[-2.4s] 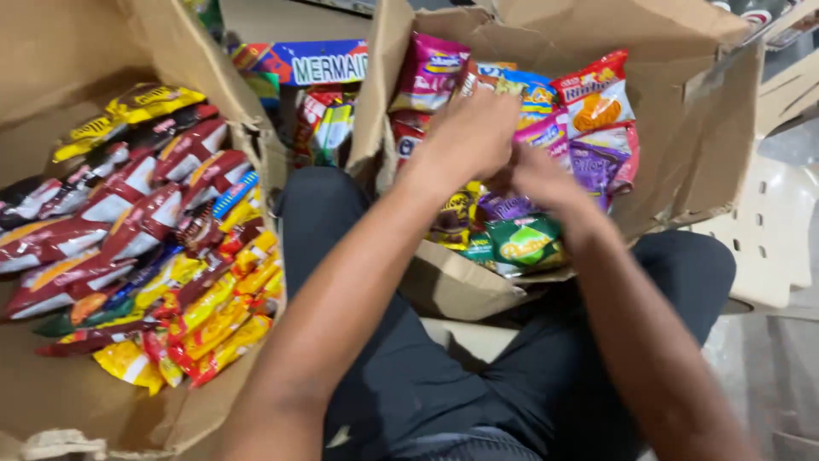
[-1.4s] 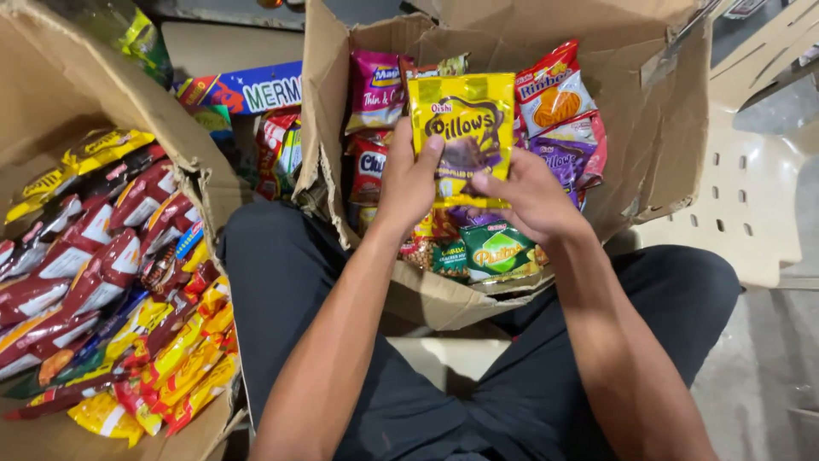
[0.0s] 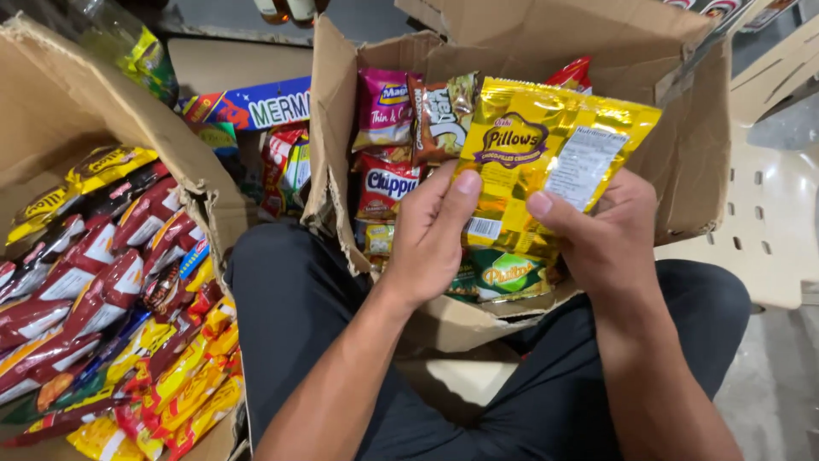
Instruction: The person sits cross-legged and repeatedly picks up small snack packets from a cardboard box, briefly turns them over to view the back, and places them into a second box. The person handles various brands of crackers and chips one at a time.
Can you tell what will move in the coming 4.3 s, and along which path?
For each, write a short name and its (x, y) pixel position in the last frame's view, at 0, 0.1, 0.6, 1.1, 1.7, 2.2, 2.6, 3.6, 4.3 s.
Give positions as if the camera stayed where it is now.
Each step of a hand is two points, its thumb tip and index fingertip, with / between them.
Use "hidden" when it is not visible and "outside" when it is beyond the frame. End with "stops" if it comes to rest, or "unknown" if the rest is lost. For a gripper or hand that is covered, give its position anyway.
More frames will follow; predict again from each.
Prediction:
yellow Pillows cracker packet: (544, 166) (547, 172) (511, 161) (204, 234) outside (11, 233) (20, 257) (43, 264) (67, 232)
left hand: (472, 181)/(503, 176) (468, 180)/(502, 178) (412, 186)/(456, 176) outside/(45, 342) outside outside outside (36, 275)/(32, 274) (190, 177)/(191, 171)
right hand: (531, 203)/(533, 165) (533, 202)/(533, 161) (503, 202)/(505, 150) (140, 294)/(112, 276) outside outside (11, 291)/(0, 271) (76, 262)/(54, 236) (206, 204)/(206, 197)

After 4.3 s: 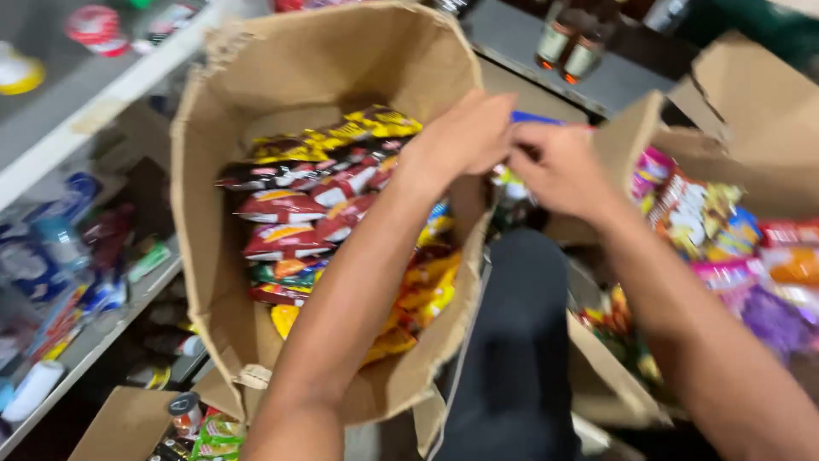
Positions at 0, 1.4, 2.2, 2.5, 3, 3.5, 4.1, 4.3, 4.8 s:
purple Pillows cracker packet: hidden (678, 329) (791, 312) (814, 309) outside (773, 266) (518, 270) (511, 311) (486, 327)
left hand: (504, 131)/(494, 127) (667, 320)/(654, 301) (785, 295)/(786, 271) (817, 268)/(799, 251) outside/(817, 222) (739, 283)/(734, 234) (483, 339)/(487, 327) (466, 349)/(443, 313) (418, 348)/(392, 270)
right hand: (508, 155)/(503, 150) (687, 336)/(694, 332) (795, 323)/(785, 284) outside (782, 308)/(809, 274) (734, 294)/(752, 239) (525, 308)/(579, 264) (516, 308)/(541, 269) (530, 293)/(520, 277)

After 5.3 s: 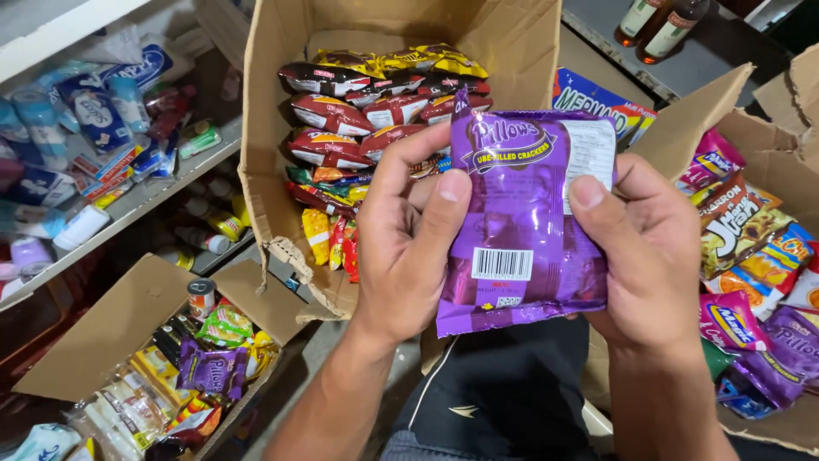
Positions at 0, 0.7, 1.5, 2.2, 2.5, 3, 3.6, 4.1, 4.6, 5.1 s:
yellow Pillows cracker packet: (348, 61) (348, 61) (371, 73) (392, 84) (381, 82) (379, 27) (365, 65) (377, 46) (394, 18) (508, 49)
purple Pillows cracker packet: (527, 215) (528, 210) (443, 33) (429, 29) (409, 21) (393, 53) (383, 73) stops
left hand: (456, 181)/(458, 140) (458, 188)/(454, 133) (418, 28)/(427, 9) (380, 78)/(374, 75) (361, 63)/(360, 68) (370, 29)/(370, 36) (355, 76)/(357, 68) (379, 70)/(368, 58) outside/(389, 3) (512, 22)/(508, 5)
right hand: (585, 182)/(568, 176) (590, 178)/(573, 172) (442, 57)/(453, 13) (444, 45)/(451, 13) (423, 39)/outside (414, 59)/(402, 25) (402, 90)/(398, 67) (486, 70)/(482, 63) (513, 78)/(514, 62) (506, 99)/(503, 91)

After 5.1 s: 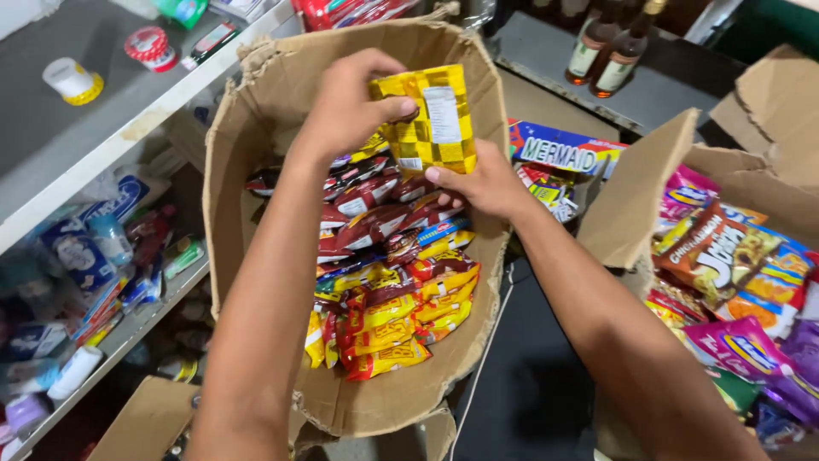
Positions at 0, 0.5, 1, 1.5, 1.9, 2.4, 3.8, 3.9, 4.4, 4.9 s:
yellow Pillows cracker packet: (426, 120) (767, 197) outside (813, 360) (794, 371) (771, 404) stops
red and yellow noodle packet: hidden (637, 312) (637, 312) (637, 312) (650, 318) (651, 320) (710, 313) (749, 311) outside outside
brown Mang Juan snack bag: (714, 250) (714, 250) (714, 250) (714, 250) (681, 261) (684, 263) (731, 241) (758, 241) (714, 278) (676, 311)
red Chippy snack bag: hidden hidden (675, 259) (675, 259) (652, 263) (646, 257) stops
left hand: (413, 105)/(406, 90) (663, 203)/(676, 143) (749, 296)/(744, 284) (642, 312)/(645, 302) (622, 307)/(632, 278) (653, 307)/(636, 268) (671, 263)/(664, 248) (687, 257)/(688, 239) (811, 290)/(801, 237) (790, 268)/(797, 237)
right hand: (430, 171)/(429, 160) (701, 239)/(704, 197) outside (772, 395)/(817, 365) (709, 374)/(712, 369) (642, 331)/(654, 302) (730, 318)/(732, 309) (768, 315)/(774, 314) outside outside

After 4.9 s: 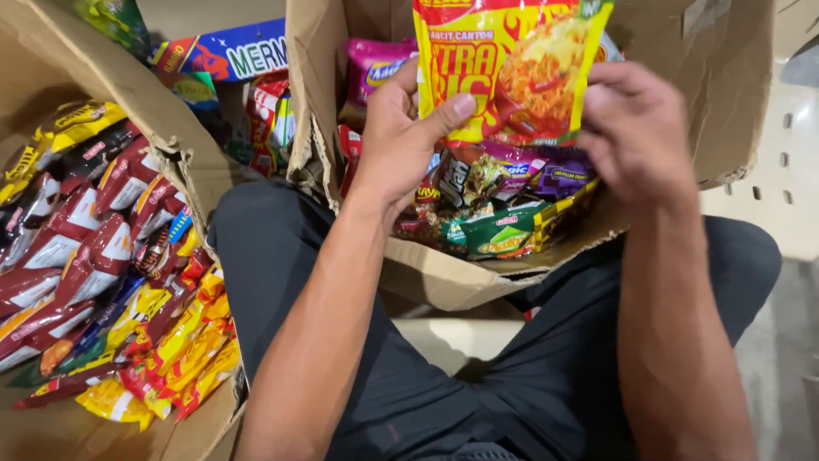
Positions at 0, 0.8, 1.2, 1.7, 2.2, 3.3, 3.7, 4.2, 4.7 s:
red and yellow noodle packet: (509, 67) (546, 96) (317, 273) outside outside outside outside outside outside
left hand: (473, 105)/(470, 66) (495, 131)/(498, 91) (343, 203)/(382, 181) outside outside (85, 311)/(95, 305) (96, 280)/(104, 301) (101, 329)/(100, 316) outside
right hand: (594, 96)/(585, 74) (565, 116)/(561, 76) (497, 160)/(475, 119) outside (26, 401)/outside (111, 244)/(39, 218) (129, 240)/(78, 211) (84, 282)/(20, 250) (89, 263)/(38, 228)

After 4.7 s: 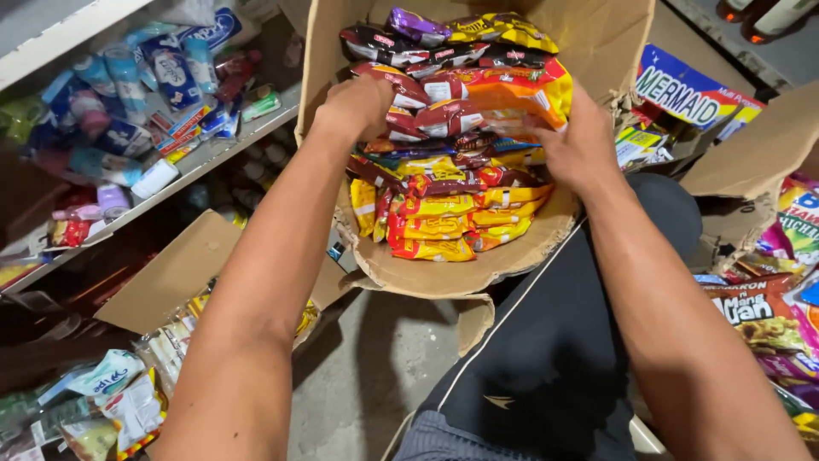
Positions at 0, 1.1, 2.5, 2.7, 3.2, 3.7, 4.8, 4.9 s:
red and yellow noodle packet: (512, 99) (485, 125) (412, 139) (414, 142) (411, 154) (411, 152) (409, 147) (408, 145)
left hand: (371, 125)/(374, 107) (403, 99)/(404, 99) (373, 107)/(378, 106) (372, 105)/(378, 103) (430, 97)/(432, 95) (425, 105)/(438, 82) (383, 93)/(393, 81) (381, 103)/(386, 95)
right hand: (529, 125)/(542, 82) (509, 147)/(504, 103) (438, 147)/(423, 120) (438, 150)/(424, 121) (433, 155)/(423, 127) (437, 156)/(426, 136) (431, 152)/(425, 130) (431, 161)/(426, 131)

